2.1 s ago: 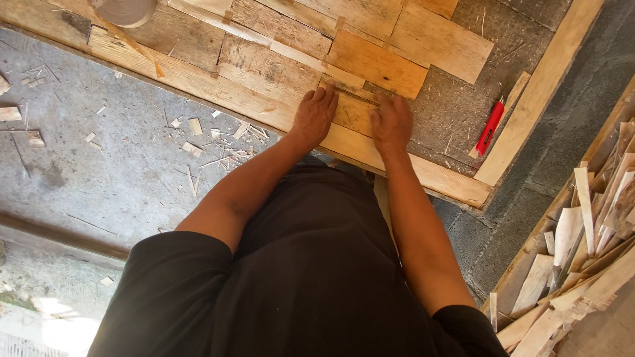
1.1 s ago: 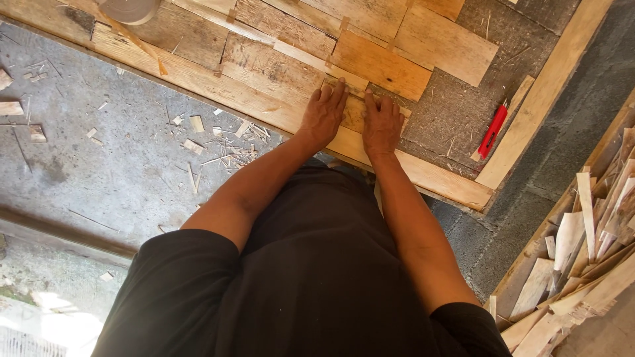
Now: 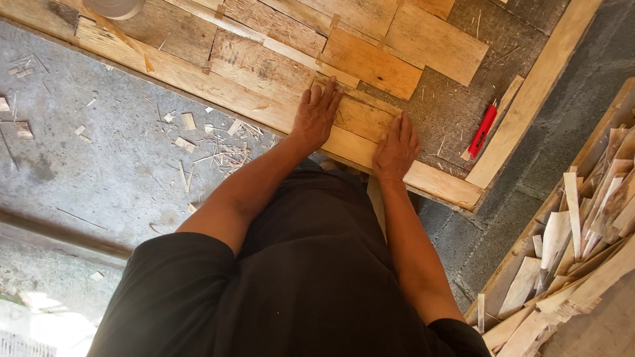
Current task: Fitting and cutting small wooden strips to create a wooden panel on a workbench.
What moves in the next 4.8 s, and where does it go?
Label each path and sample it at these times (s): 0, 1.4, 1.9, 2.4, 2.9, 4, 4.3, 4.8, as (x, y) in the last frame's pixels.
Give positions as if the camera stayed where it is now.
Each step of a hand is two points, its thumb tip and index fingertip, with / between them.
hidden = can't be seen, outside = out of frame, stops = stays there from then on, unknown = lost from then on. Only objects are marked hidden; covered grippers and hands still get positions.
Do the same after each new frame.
thin wooden strip: (359, 97) (361, 95) (361, 91) (355, 86) stops
right hand: (383, 134)/(397, 114) (456, 144)/(486, 132) (400, 113)/(402, 107) (372, 93)/(374, 88) (370, 94)/(372, 87) (356, 89)/(369, 85) (365, 91)/(369, 83) (372, 92)/(372, 84)

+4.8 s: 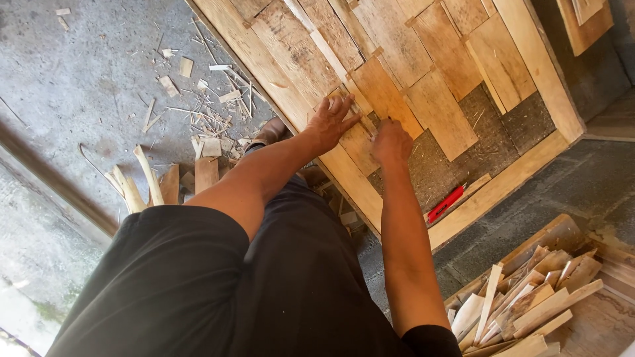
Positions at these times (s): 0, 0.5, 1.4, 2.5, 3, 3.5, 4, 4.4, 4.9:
thin wooden strip: (366, 123) (363, 121) (364, 123) (373, 126) (381, 131) (383, 136) (385, 140) (381, 142) (372, 144)
left hand: (338, 132)/(360, 113) (338, 135)/(360, 113) (339, 134)/(360, 115) (339, 132)/(360, 112) (338, 130)/(362, 111) (338, 128)/(362, 113) (341, 127)/(369, 110) (338, 124)/(366, 109) (268, 161)/(268, 156)
right hand: (381, 137)/(383, 130) (370, 125)/(378, 134) (366, 125)/(377, 138) (389, 148)/(393, 143) (385, 176)/(394, 153) (427, 204)/(444, 198) (435, 216)/(449, 213) (435, 217)/(450, 216) (436, 203)/(449, 207)

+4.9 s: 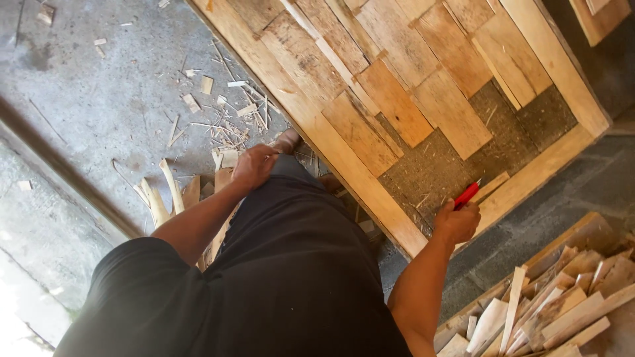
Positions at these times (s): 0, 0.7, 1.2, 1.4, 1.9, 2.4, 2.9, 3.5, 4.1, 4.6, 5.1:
red utility knife: (465, 196) (462, 183) (366, 107) (305, 79) (258, 64) (236, 40) (214, 21) (213, 25) (202, 23) (203, 36) (254, 50)
small piece of brown paper tape: hidden hidden (250, 31) (244, 29) (271, 47) (259, 40) (247, 53) (237, 57) (239, 57) (237, 56) (228, 67)
left hand: (277, 159)/(278, 155) (229, 46)/(237, 43) (252, 32)/(247, 36) (237, 33)/(245, 36) (263, 46)/(271, 45) (260, 47)/(264, 45) (247, 59)/(247, 39) (238, 65)/(242, 40) (238, 65)/(241, 38) (236, 61)/(241, 32) (235, 67)/(237, 58)
right hand: (451, 201)/(465, 206) (455, 189)/(467, 193) (375, 121)/(384, 114) (327, 101)/(332, 91) (294, 90)/(296, 78) (285, 74)/(288, 60) (272, 45)/(275, 42) (277, 46)/(277, 40) (274, 47)/(274, 40) (277, 56)/(279, 53) (309, 80)/(315, 65)

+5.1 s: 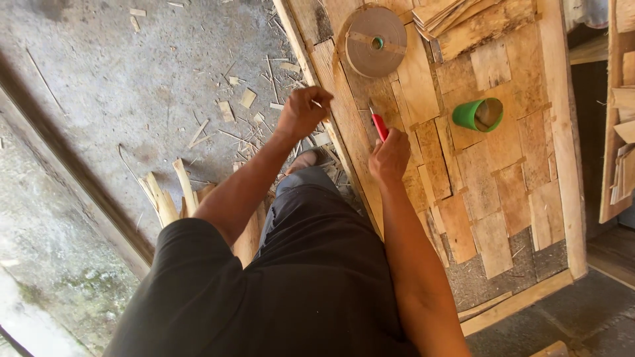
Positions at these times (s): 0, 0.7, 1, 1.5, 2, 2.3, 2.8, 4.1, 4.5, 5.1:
red utility knife: (380, 126) (386, 137) (401, 159) stops
small piece of brown paper tape: (319, 104) (350, 129) (358, 132) (373, 141) (389, 144) (414, 143) (414, 137) (441, 101) (441, 120) (450, 126)
left hand: (327, 107)/(330, 99) (354, 120)/(352, 123) (364, 118)/(356, 129) (376, 121)/(366, 131) (392, 122)/(382, 134) (403, 120)/(391, 132) (407, 127)/(404, 128) (447, 112)/(419, 72) (445, 107)/(416, 74) (447, 115)/(448, 103)
right hand: (378, 137)/(390, 128) (354, 130)/(354, 122) (362, 132)/(360, 134) (376, 149)/(375, 150) (397, 157)/(394, 155) (414, 155)/(413, 154) (415, 157)/(421, 154) (446, 117)/(455, 120) (449, 128)/(461, 130) (461, 134)/(481, 125)

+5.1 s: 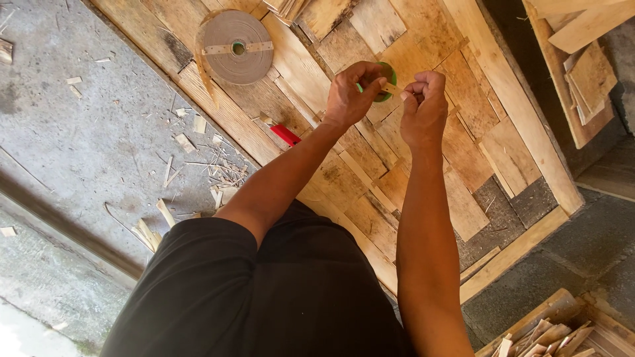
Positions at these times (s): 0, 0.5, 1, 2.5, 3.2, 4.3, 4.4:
red utility knife: (286, 135) (286, 135) (286, 135) (283, 117) (298, 109) stops
small piece of brown paper tape: (392, 89) (380, 87) (374, 89) (276, 106) (256, 89) (275, 92) (276, 92)
left hand: (384, 81)/(381, 69) (368, 86)/(368, 78) (366, 88)/(358, 78) (277, 105)/(277, 96) (259, 95)/(258, 78) (276, 99)/(281, 82) (277, 100)/(281, 83)
right hand: (406, 92)/(420, 76) (391, 81)/(417, 72) (388, 81)/(410, 79) (294, 132)/(297, 112) (312, 117)/(310, 105) (309, 114)/(305, 99) (313, 117)/(307, 99)

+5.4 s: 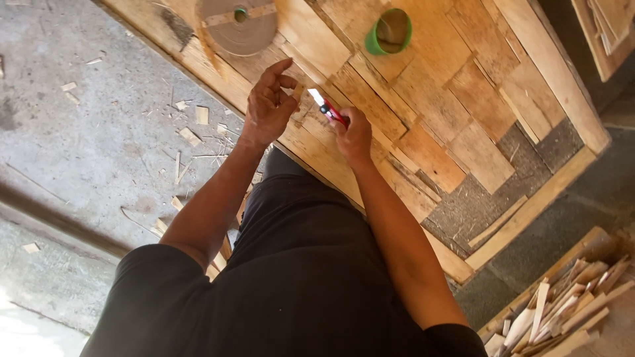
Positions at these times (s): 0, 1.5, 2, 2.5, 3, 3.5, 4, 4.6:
red utility knife: (331, 112) (298, 65) stops
small piece of brown paper tape: (298, 92) (364, 97) (356, 107) (343, 111) (341, 108) (340, 110) (338, 110) (336, 106)
left hand: (297, 96)/(290, 61) (368, 103)/(365, 77) (358, 100)/(352, 80) (342, 150)/(345, 135) (336, 149)/(347, 124) stops
right hand: (333, 121)/(342, 113) (368, 115)/(371, 113) (364, 114)/(368, 117) (349, 106)/(352, 104) (343, 103)/(345, 103) (342, 105)/(345, 105) (339, 107)/(343, 105) (334, 106)/(342, 104)

